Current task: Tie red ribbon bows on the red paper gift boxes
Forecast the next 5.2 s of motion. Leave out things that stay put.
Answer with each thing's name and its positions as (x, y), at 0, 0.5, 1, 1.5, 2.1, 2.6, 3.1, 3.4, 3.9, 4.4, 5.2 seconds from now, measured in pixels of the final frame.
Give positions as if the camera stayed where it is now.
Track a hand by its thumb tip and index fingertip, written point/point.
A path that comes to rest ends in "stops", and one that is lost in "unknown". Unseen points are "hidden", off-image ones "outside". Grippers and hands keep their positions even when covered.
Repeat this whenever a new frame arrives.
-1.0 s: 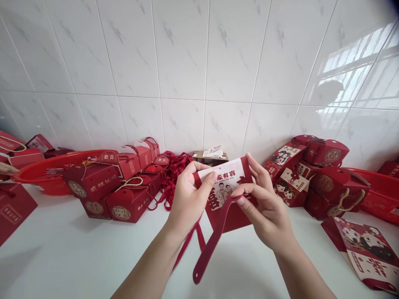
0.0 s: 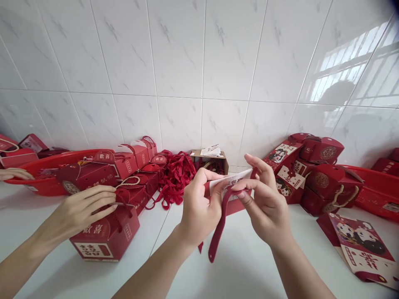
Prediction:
red paper gift bag with white illustrated panel: (231, 189) (233, 189) (241, 190) (251, 186) (245, 200) (251, 198) (251, 196) (250, 193) (254, 187) (254, 188) (248, 200)
dark red handle strap: (218, 228) (215, 224) (230, 235) (228, 178) (215, 207) (217, 200) (218, 200) (221, 203) (222, 208) (222, 212) (219, 185)
left hand: (226, 183)/(224, 182) (226, 184)/(225, 184) (234, 191)/(233, 191) (218, 187)/(213, 191) (213, 193)/(228, 192) (229, 191)/(232, 191) (231, 191)/(237, 193) (230, 196)/(236, 195) (231, 203)/(240, 205) (228, 205)/(235, 203) (230, 188)/(217, 176)
right hand: (239, 189)/(233, 191) (241, 187)/(234, 189) (247, 187)/(262, 165) (259, 172)/(273, 172) (234, 211)/(250, 204) (239, 204)/(256, 198) (239, 206)/(257, 201) (240, 205)/(256, 203) (250, 205)/(266, 210) (249, 208)/(265, 217) (238, 197)/(252, 202)

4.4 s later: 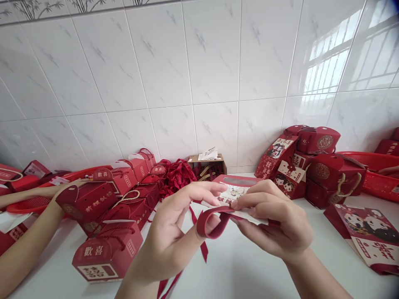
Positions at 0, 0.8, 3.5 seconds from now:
red paper gift bag with white illustrated panel: (238, 194) (234, 207) (275, 206)
dark red handle strap: (209, 223) (207, 194) hidden
left hand: (215, 214)/(220, 212) (218, 195)/(204, 185) (179, 179)/(180, 174)
right hand: (238, 214)/(251, 224) (228, 204)/(241, 207) unknown

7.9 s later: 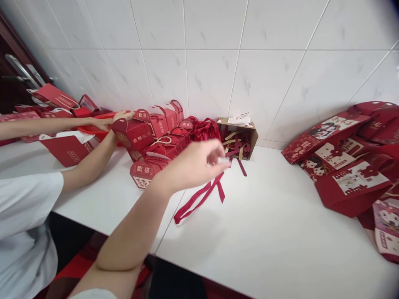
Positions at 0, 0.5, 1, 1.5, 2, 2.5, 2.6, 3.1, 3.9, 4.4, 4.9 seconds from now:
red satin ribbon: (196, 202) (225, 209) (275, 219) (295, 244) (286, 225) (291, 229) (289, 228) (284, 228) (284, 228) (282, 228) (279, 228)
small red gift box with rope handle: (147, 172) (147, 172) (147, 172) (184, 202) (232, 226) (233, 223) (233, 224) (240, 226) (237, 225) stops
left hand: (228, 167)/(226, 164) (219, 228)/(221, 234) (152, 194)/(152, 195) (179, 210)/(176, 181) (215, 231)/(222, 215) (211, 232)/(223, 242) (205, 239)/(221, 257) (229, 208)/(240, 203) (234, 209)/(241, 204) stops

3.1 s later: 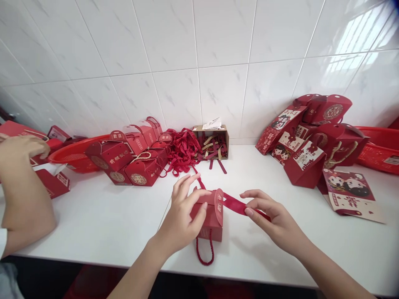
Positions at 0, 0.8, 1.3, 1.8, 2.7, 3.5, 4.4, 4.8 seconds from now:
red satin ribbon: (241, 207) (237, 205) (237, 206) (234, 207) (233, 208) (229, 205) (219, 185) (198, 210)
left hand: (201, 204)/(211, 197) (207, 203)/(213, 198) (206, 207)/(214, 202) (206, 206)/(214, 200) (206, 206)/(215, 200) (207, 200)/(214, 200) (188, 208)/(185, 197) (183, 206)/(182, 199)
right hand: (246, 207)/(245, 220) (243, 204)/(241, 215) (247, 206)/(247, 217) (243, 207)/(242, 217) (244, 209)/(243, 220) (237, 204)/(238, 215) (275, 152)/(271, 157) (202, 187)/(207, 197)

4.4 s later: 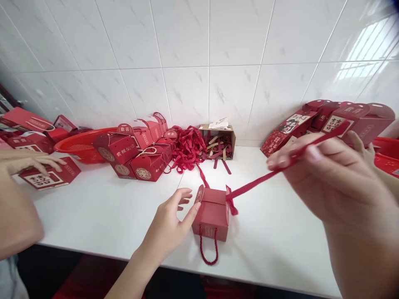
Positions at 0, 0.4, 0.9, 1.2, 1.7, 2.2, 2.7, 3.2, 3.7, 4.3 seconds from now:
red satin ribbon: (257, 182) (212, 208) (215, 217) (217, 220) (215, 218) (217, 200) (225, 202) (248, 213) (232, 207) (234, 206)
small red gift box with rope handle: (212, 213) (213, 216) (216, 219) (219, 220) (219, 219) (219, 218) (226, 219) stops
left hand: (196, 205)/(193, 194) (191, 202)/(190, 196) (193, 206)/(192, 196) (193, 203)/(192, 195) (196, 197)/(197, 206) (197, 194)/(197, 197) (210, 199)/(200, 212) (221, 207)/(206, 209) (210, 206)/(197, 214) (183, 209)/(172, 217)
right hand: (304, 153)/(299, 159) (214, 185)/(218, 196) (210, 199)/(220, 210) (209, 199)/(221, 208) (210, 191)/(213, 200) (234, 203)/(234, 200) (245, 200)/(247, 207) (231, 204)/(235, 211) (245, 208)/(257, 215) (279, 212)/(295, 220)

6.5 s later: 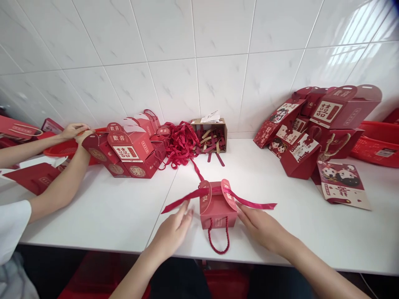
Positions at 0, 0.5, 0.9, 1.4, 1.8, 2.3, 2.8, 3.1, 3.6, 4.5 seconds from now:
red satin ribbon: (223, 192) (223, 190) (220, 188) (223, 173) (223, 173) (215, 147) (208, 162) (211, 157) (215, 192) (216, 193)
left hand: (192, 211)/(194, 205) (172, 200)/(173, 197) (163, 166)/(165, 165) (199, 127)/(204, 139) (201, 124)/(208, 132) (218, 147)/(214, 156) (200, 153)/(205, 146) (191, 162)/(192, 149) (166, 204)/(169, 199) (208, 196)/(198, 201)
right hand: (238, 212)/(235, 220) (257, 189)/(257, 190) (267, 162)/(265, 160) (235, 129)/(233, 140) (237, 118)/(235, 140) (216, 147)/(215, 155) (223, 159)/(206, 162) (238, 157)/(225, 154) (269, 193)/(269, 196) (229, 190)/(236, 197)

